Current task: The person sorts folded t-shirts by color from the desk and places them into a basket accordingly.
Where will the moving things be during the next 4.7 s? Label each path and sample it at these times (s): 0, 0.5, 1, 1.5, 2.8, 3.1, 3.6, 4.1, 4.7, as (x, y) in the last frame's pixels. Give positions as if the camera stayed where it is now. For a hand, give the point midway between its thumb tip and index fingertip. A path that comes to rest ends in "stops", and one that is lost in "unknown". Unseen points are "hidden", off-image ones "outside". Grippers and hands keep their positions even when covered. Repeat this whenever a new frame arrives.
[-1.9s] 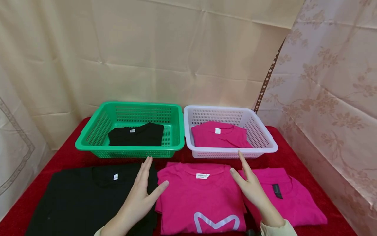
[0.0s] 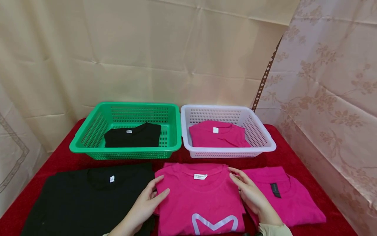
pink t-shirt with star print: (200, 199) (200, 199) (200, 199) (203, 195) (215, 160) (217, 148) (219, 133) (221, 124) (224, 123)
left hand: (168, 183) (169, 189) (169, 188) (170, 185) (177, 148) (182, 137) (185, 122) (189, 113) (194, 113)
right hand: (230, 172) (224, 180) (222, 187) (227, 182) (245, 145) (248, 133) (248, 117) (249, 108) (251, 108)

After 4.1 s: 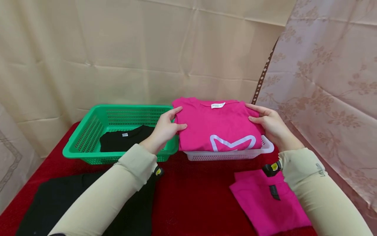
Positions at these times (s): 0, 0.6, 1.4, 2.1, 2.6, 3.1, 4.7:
pink t-shirt with star print: (219, 126) (222, 125) (220, 127) (219, 136) stops
left hand: (186, 115) (192, 115) (191, 119) (191, 120) (199, 124) (206, 134) (231, 185)
right hand: (246, 109) (249, 109) (247, 113) (251, 119) (251, 122) (252, 130) (286, 167)

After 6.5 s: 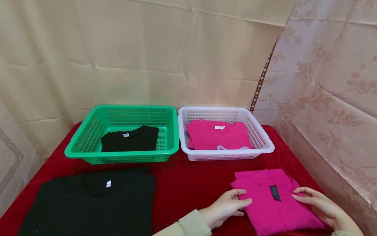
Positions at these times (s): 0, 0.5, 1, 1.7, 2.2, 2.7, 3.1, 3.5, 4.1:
pink t-shirt with black label: (278, 200) (278, 200) (278, 199) (271, 194) (265, 189) (256, 171) (247, 160) (240, 153) (230, 137)
left hand: (251, 196) (253, 202) (251, 201) (241, 187) (235, 180) (227, 164) (220, 153) (213, 143) (206, 131)

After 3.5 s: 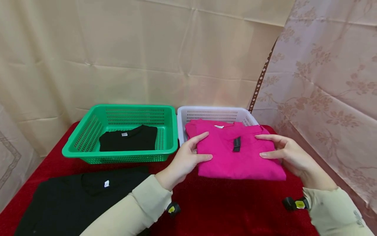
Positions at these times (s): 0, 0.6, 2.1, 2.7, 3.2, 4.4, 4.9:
pink t-shirt with black label: (239, 153) (230, 137) (219, 127) (218, 136) stops
left hand: (212, 143) (205, 131) (199, 123) (196, 125) (201, 125) (180, 137) (170, 145)
right hand: (257, 146) (249, 130) (240, 118) (244, 119) (239, 118) (215, 133) (203, 143)

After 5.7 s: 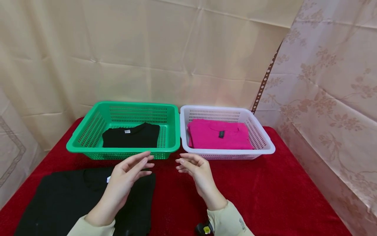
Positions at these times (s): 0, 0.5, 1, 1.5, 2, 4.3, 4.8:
large folded black t-shirt: (89, 201) (89, 201) (89, 201) (89, 201) (89, 201) (85, 201) (81, 199)
left hand: (149, 155) (133, 159) (120, 166) (98, 175) (76, 184) unknown
right hand: (181, 158) (172, 166) (160, 178) (156, 182) (156, 184) (137, 191) (139, 190)

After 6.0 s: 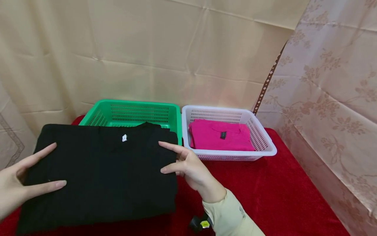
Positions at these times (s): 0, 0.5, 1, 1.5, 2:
large folded black t-shirt: (103, 174) (115, 156) (129, 136) (134, 122) (135, 118)
left hand: (59, 162) (76, 143) (93, 126) (101, 109) (104, 104)
right hand: (161, 155) (168, 137) (176, 117) (179, 109) (177, 107)

